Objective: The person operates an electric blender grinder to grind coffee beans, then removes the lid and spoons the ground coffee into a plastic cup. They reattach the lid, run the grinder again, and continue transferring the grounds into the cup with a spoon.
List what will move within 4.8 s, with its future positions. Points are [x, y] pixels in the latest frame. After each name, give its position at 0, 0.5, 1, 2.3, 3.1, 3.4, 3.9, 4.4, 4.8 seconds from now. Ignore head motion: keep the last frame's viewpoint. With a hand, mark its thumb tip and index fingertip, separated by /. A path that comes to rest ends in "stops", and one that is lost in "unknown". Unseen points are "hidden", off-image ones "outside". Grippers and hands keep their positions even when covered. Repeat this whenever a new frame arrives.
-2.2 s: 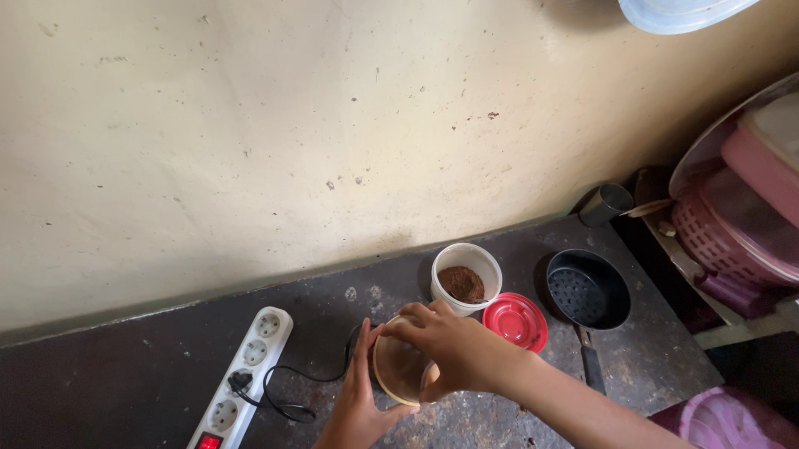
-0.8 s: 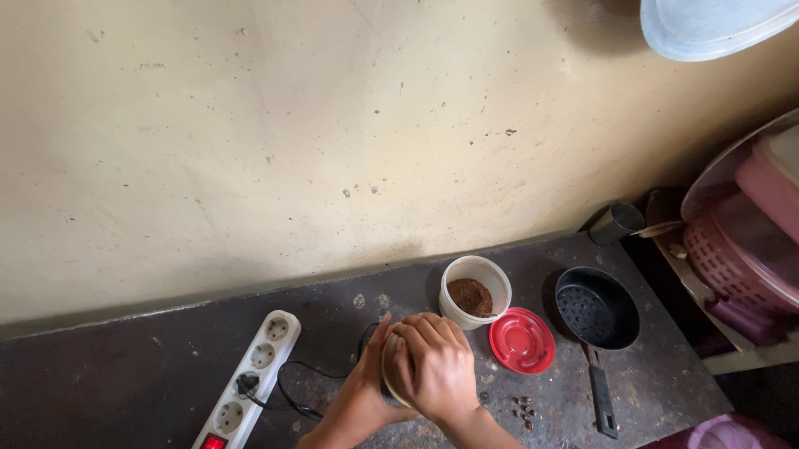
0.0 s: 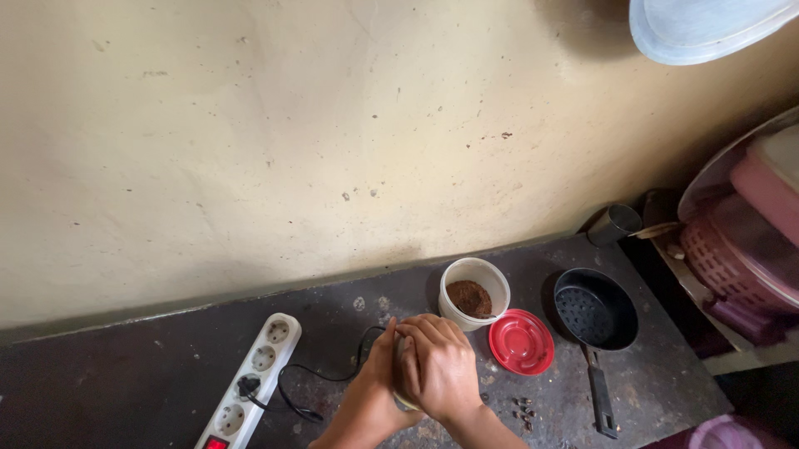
electric coffee grinder body: [407, 384] [410, 385] [410, 386] [412, 390] [417, 391] [417, 391] [424, 382] [414, 384] [405, 379]
clear domed grinder lid: [406, 368] [406, 369] [406, 370] [410, 371] [417, 372] [418, 372] [431, 369] [419, 373] [430, 368]
left hand: [431, 411]/[388, 322] [435, 409]/[400, 329] [438, 418]/[402, 331] [434, 410]/[400, 338] [436, 413]/[400, 333] [435, 414]/[400, 333] [436, 417]/[392, 332] [431, 418]/[384, 345] [425, 422]/[384, 357]
right hand: [408, 341]/[404, 330] [411, 344]/[406, 333] [411, 342]/[406, 335] [418, 347]/[411, 335] [430, 336]/[414, 335] [434, 331]/[414, 336] [471, 332]/[450, 313] [401, 410]/[417, 333] [421, 409]/[446, 338]

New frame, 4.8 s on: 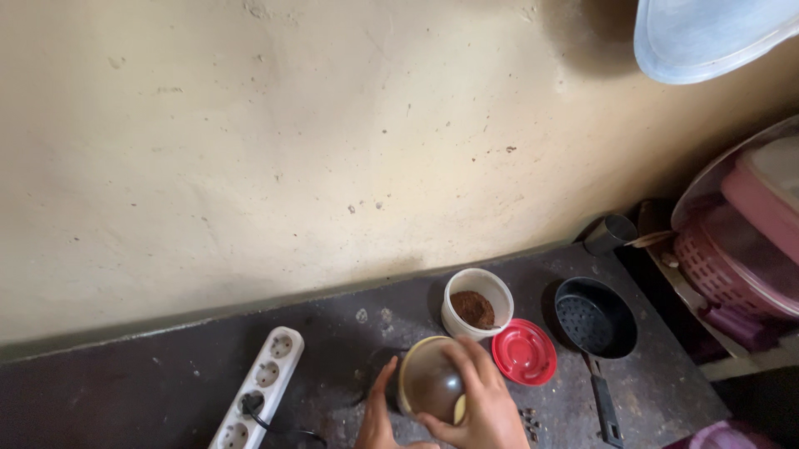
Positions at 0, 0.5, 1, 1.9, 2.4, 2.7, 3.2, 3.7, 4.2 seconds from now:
electric coffee grinder body: [409, 393] [419, 395] [418, 396] [419, 400] [419, 395] [417, 390] [422, 395] [430, 382] [424, 374]
clear domed grinder lid: [434, 380] [428, 383] [425, 380] [424, 385] [423, 379] [422, 375] [436, 368] [497, 358] [516, 365]
left hand: [428, 436]/[386, 370] [437, 431]/[396, 362] [441, 423]/[398, 356] [443, 437]/[401, 355] [450, 435]/[391, 358] [447, 420]/[395, 358] [452, 426]/[402, 352] [447, 425]/[396, 352] [444, 420]/[395, 343]
right hand: [426, 423]/[449, 350] [417, 429]/[433, 345] [421, 426]/[412, 348] [452, 431]/[406, 372] [411, 422]/[413, 329] [414, 418]/[415, 340] [428, 412]/[432, 328] [504, 363]/[504, 312] [567, 357]/[533, 348]

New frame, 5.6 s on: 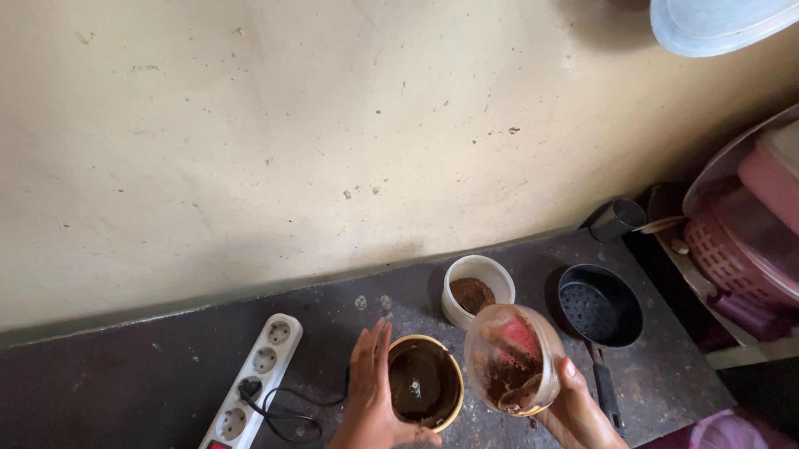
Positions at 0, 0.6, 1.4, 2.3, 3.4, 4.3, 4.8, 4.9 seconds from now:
clear domed grinder lid: [513, 359] [470, 338] [465, 334] [414, 279] [409, 312] stops
left hand: [441, 442]/[381, 331] [419, 361]/[419, 303] [467, 409]/[420, 285] [434, 326]/[402, 239] [417, 324]/[398, 261] [434, 446]/[414, 329] [438, 439]/[401, 331] [437, 435]/[398, 333]
right hand: [569, 357]/[530, 336] [483, 340]/[481, 291] [458, 339]/[466, 290] [451, 330]/[483, 264] [450, 439]/[453, 328] [494, 306]/[497, 306] [475, 289]/[477, 294] [477, 294]/[480, 300]

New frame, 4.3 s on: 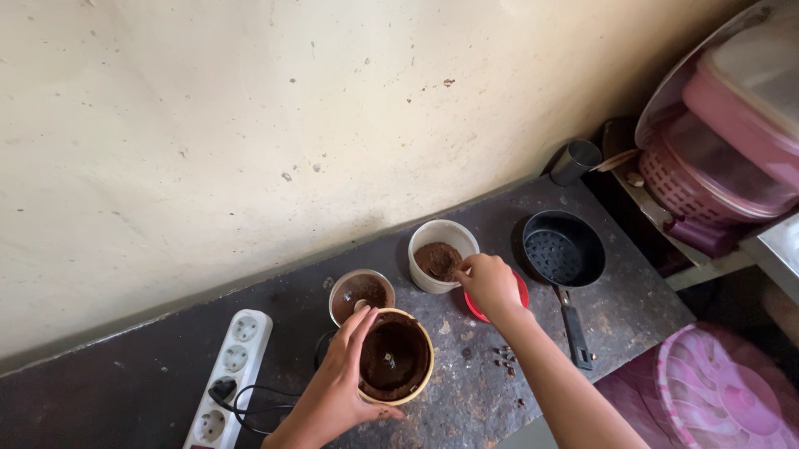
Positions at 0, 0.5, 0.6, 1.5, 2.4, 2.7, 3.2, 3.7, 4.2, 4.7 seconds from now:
electric coffee grinder body: [391, 357] [392, 356] [392, 356] [394, 338] [395, 340] [395, 342] [396, 344] [397, 346] stops
white plastic cup of ground coffee: [443, 254] [443, 253] [444, 253] [434, 286] stops
small metal spoon: [457, 272] [458, 277] [458, 278] [459, 290] [445, 312] [447, 310] [445, 311] [446, 312] [420, 310] [398, 331]
left hand: [404, 421]/[371, 308] [410, 413]/[358, 312] [409, 409]/[356, 314] [418, 378]/[344, 299] [418, 382]/[347, 303] [418, 385]/[347, 306] [420, 386]/[347, 307] [421, 392]/[348, 310] [422, 399]/[359, 314] [421, 398]/[359, 314]
right hand: [458, 273]/[462, 272] [437, 258]/[441, 263] [440, 263]/[445, 269] [489, 277]/[472, 282] [475, 305]/[460, 306] [485, 303]/[467, 304] [480, 306]/[460, 308] [476, 305]/[458, 308] [447, 291]/[433, 300] [413, 296]/[410, 312]

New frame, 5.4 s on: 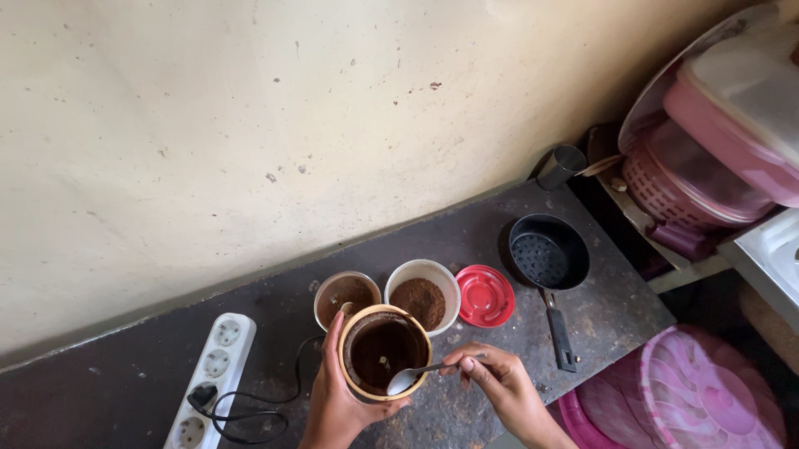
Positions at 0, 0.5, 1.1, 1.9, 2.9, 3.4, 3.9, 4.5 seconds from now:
electric coffee grinder body: [385, 353] [384, 352] [388, 358] [384, 353] [390, 361] [394, 365] [396, 369] [391, 357]
small metal spoon: [427, 369] [413, 380] [443, 334] [451, 342] [463, 354] [447, 358] [404, 374] [433, 326]
left hand: [412, 394]/[337, 310] [414, 393]/[339, 309] [415, 404]/[339, 316] [414, 395]/[337, 313] [415, 411]/[346, 324] [418, 416]/[352, 327] [419, 422]/[370, 336] [415, 411]/[343, 316]
right hand: [465, 359]/[446, 361] [452, 384]/[440, 383] [485, 336]/[468, 338] [489, 351]/[470, 345] [501, 337]/[482, 356] [493, 342]/[472, 357] [442, 368]/[422, 372] [482, 313]/[465, 327]

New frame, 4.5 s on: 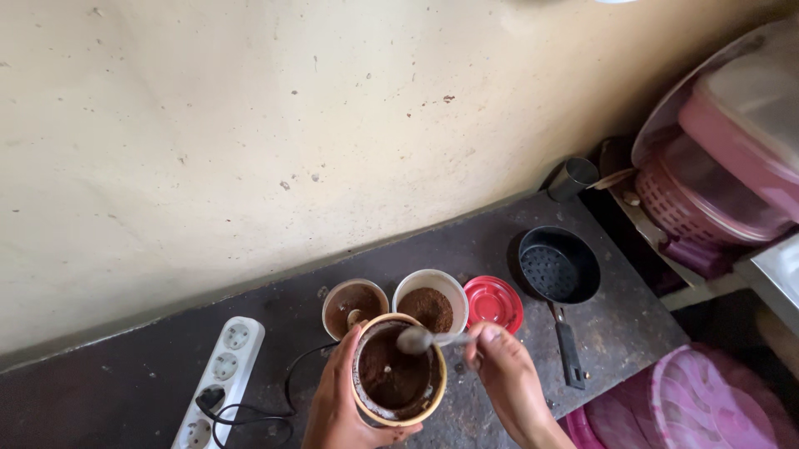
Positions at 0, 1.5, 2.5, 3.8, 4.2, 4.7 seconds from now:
electric coffee grinder body: [396, 370] [423, 330] [404, 329] [392, 328] stops
small metal spoon: [438, 339] [424, 278] [418, 317] [431, 343] [436, 338] [429, 344]
left hand: [418, 425]/[348, 329] [441, 378]/[386, 287] [412, 381]/[390, 284] [406, 383]/[391, 278] stops
right hand: [488, 327]/[470, 341] [465, 287]/[444, 281] [439, 313]/[434, 331] [454, 340]/[447, 336] [462, 336]/[455, 335] [448, 352]/[447, 342]

